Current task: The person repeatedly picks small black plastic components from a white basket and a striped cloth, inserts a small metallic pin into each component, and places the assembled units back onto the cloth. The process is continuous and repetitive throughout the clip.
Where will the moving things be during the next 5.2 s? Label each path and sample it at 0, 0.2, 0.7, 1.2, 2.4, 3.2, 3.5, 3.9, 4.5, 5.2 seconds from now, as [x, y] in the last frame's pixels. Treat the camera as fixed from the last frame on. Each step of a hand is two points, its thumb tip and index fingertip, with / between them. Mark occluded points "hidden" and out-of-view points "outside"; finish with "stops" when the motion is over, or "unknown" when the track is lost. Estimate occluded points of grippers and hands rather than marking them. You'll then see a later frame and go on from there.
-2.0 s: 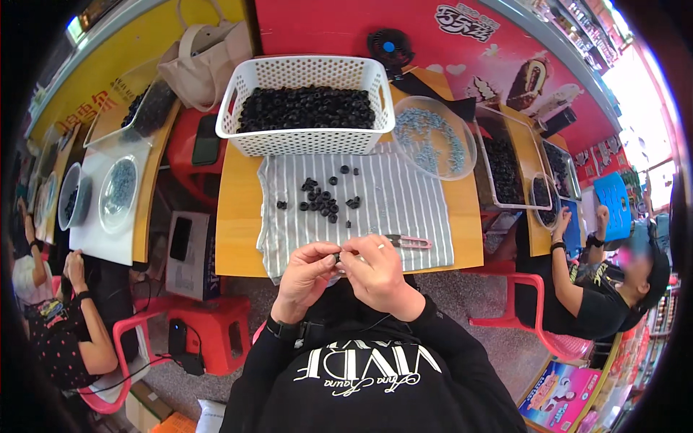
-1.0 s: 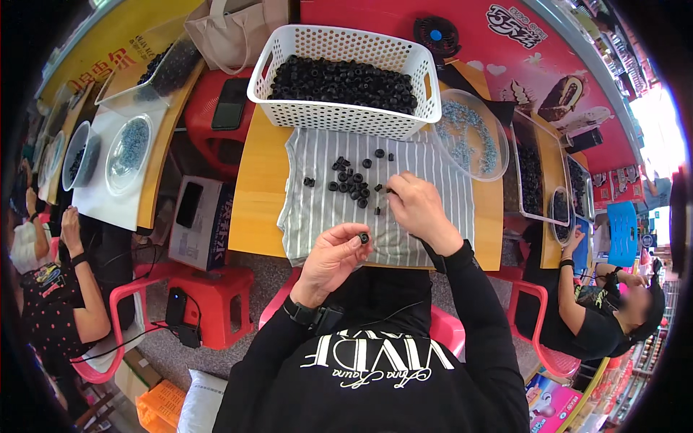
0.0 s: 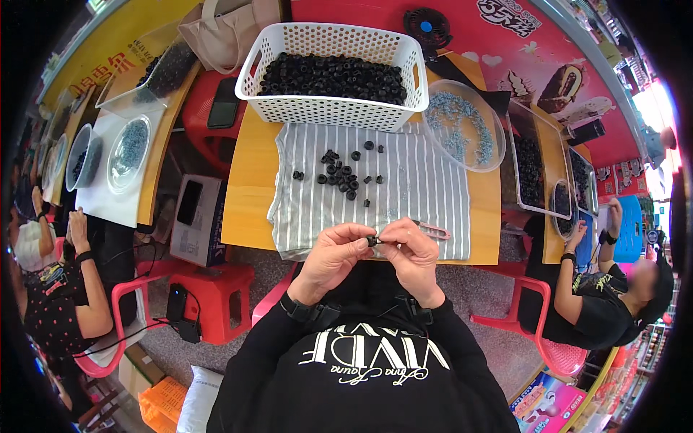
black plastic ring: [370, 240] [371, 241] [368, 241] [369, 242] [368, 254] hidden hidden hidden hidden hidden
left hand: [362, 242]/[370, 231] [362, 243]/[369, 232] [359, 239]/[371, 232] [360, 241]/[367, 232] [363, 249]/[376, 227] [349, 237]/[362, 220] [378, 257]/[377, 229] [388, 258]/[391, 242] [387, 263]/[387, 238] [359, 249]/[362, 235]
right hand: [379, 246]/[381, 240] [379, 246]/[382, 242] [377, 246]/[378, 242] [376, 249]/[379, 244] [363, 265]/[359, 246] [359, 246]/[362, 242] [349, 254]/[348, 238] [340, 261]/[334, 246] [343, 258]/[338, 244] [366, 237]/[366, 243]

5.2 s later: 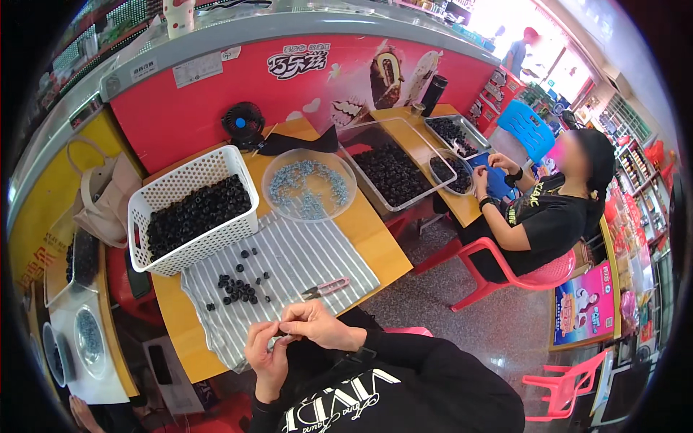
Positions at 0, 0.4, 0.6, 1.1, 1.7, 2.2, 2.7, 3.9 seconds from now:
left hand: [286, 334]/[278, 324] [298, 336]/[289, 323] [298, 333]/[292, 319] [277, 316]/[274, 302] [274, 313]/[271, 308] [270, 306]/[264, 294] [253, 309]/[251, 295] [264, 318]/[260, 304]
right hand: [282, 324]/[285, 328] [292, 327]/[292, 329] [336, 266]/[334, 263] [310, 287]/[307, 281] [310, 287]/[305, 279] [300, 300]/[300, 298] [301, 303]/[297, 298] [297, 306]/[296, 303]

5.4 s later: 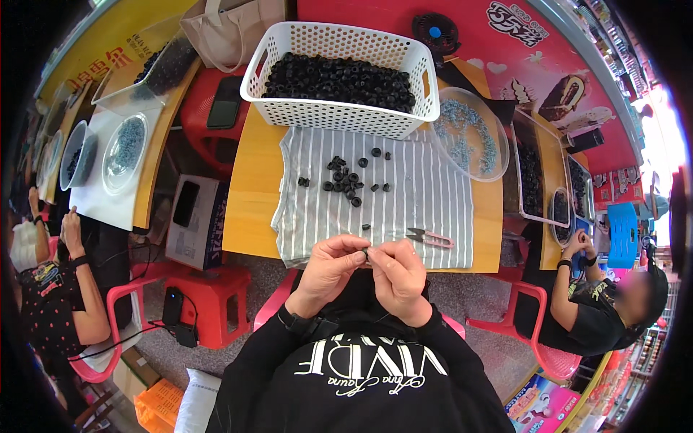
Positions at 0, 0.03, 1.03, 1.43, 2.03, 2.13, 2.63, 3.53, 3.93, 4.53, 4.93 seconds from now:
black plastic ring: [366, 253] [366, 253] [366, 240] [376, 241] [378, 245] [377, 246] [378, 251] [374, 261] hidden hidden hidden
small black plastic insert: [366, 227] [366, 227] [388, 237] [392, 246] hidden hidden hidden hidden hidden hidden hidden
left hand: [359, 254]/[364, 241] [358, 254]/[364, 241] [358, 245]/[367, 233] [366, 245]/[375, 234] [368, 246]/[376, 236] [369, 246]/[376, 236] [369, 249]/[379, 240] [369, 260]/[381, 235] [366, 244]/[374, 214] [399, 265]/[408, 241] [402, 272]/[407, 254]
right hand: [374, 256]/[372, 248] [373, 256]/[371, 248] [391, 240]/[386, 233] [392, 249]/[390, 240] [385, 250]/[383, 246] [385, 250]/[384, 246] [381, 260]/[381, 247] [371, 269]/[368, 252] [371, 250]/[368, 235] [363, 256]/[363, 249] [357, 265]/[357, 255]

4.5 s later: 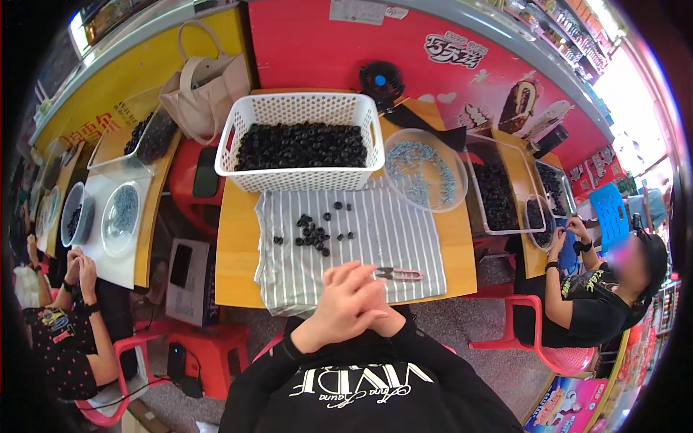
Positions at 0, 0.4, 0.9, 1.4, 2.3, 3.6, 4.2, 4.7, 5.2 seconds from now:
black plastic ring: [325, 251] [325, 251] [325, 251] [325, 251] hidden [338, 281] [333, 282] [333, 280] [338, 285]
small black plastic insert: [350, 235] [350, 235] [350, 235] [350, 235] [350, 235] [350, 235] [350, 235] [344, 266] [341, 286]
left hand: [371, 303]/[375, 281] [376, 309]/[378, 292] [368, 307]/[360, 285] [346, 294]/[349, 285] [323, 274]/[334, 261] [329, 281]/[337, 272] [325, 283]/[335, 273] [325, 281]/[334, 272] [328, 286]/[335, 277]
right hand: [341, 300]/[339, 293] [337, 309]/[335, 299] [354, 295]/[352, 285] [450, 224]/[449, 213] [359, 246]/[355, 238] [351, 285]/[350, 280] [351, 261]/[357, 254] [352, 269]/[348, 262] [346, 288]/[343, 287]

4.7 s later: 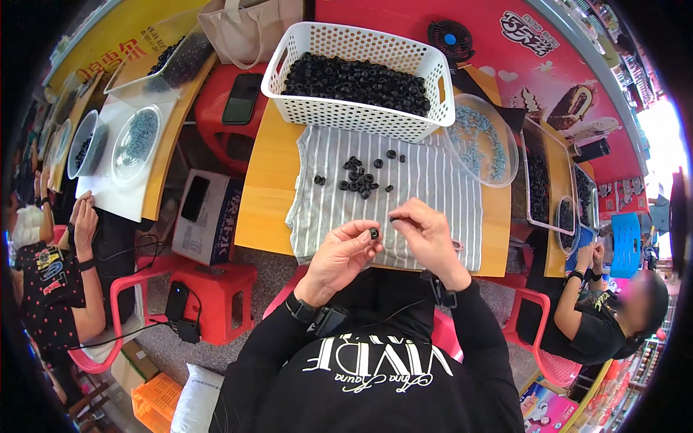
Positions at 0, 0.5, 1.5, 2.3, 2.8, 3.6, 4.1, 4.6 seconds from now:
black plastic ring: [374, 233] [378, 239] [379, 251] [389, 247] hidden hidden hidden [395, 249]
small black plastic insert: [392, 220] [385, 241] hidden hidden hidden hidden hidden hidden
left hand: [365, 233]/[376, 225] [368, 239]/[376, 230] [372, 248]/[381, 230] [381, 247]/[388, 222] [382, 248]/[394, 230] [417, 286]/[423, 271] [421, 286]/[427, 263] [397, 262]/[404, 234]
right hand: [396, 225]/[394, 216] [387, 245]/[385, 243] [382, 258]/[372, 245] [387, 254]/[384, 240] [384, 250]/[387, 248] [374, 261]/[377, 258] [376, 257]/[379, 255] [399, 246]/[395, 242]

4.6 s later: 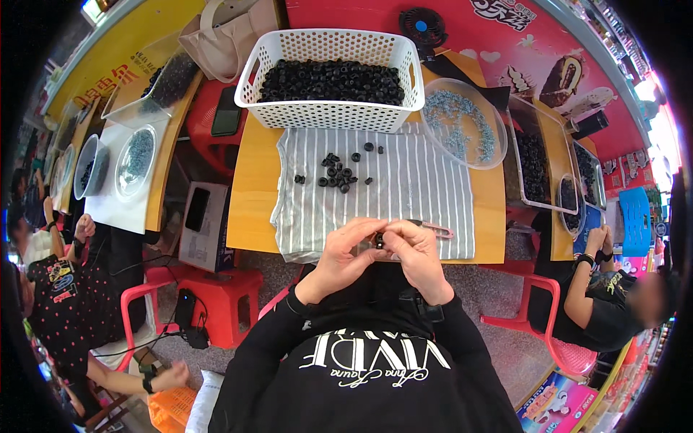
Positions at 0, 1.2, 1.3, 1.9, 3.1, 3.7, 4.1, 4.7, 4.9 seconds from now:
black plastic ring: [379, 241] [378, 259] [380, 257] hidden hidden hidden hidden hidden hidden
black plastic ring: hidden hidden hidden hidden [371, 224] [370, 228] [370, 231] [370, 244] [369, 250]
small black plastic insert: [368, 181] [368, 181] [368, 181] [368, 181] [388, 212] stops
left hand: [382, 253]/[386, 225] [389, 274]/[389, 236] [390, 273]/[390, 235] [370, 247]/[376, 228] [355, 240]/[357, 226] [367, 234]/[370, 220] [365, 236]/[370, 223] [364, 246]/[373, 235] [362, 249]/[371, 237]
right hand: [382, 238]/[379, 234] [376, 263]/[379, 252] [377, 262]/[379, 249] [542, 178]/[549, 160] [405, 219]/[404, 209] [421, 211]/[422, 205] [407, 216]/[410, 216] [375, 249]/[379, 247] [377, 249]/[386, 245]

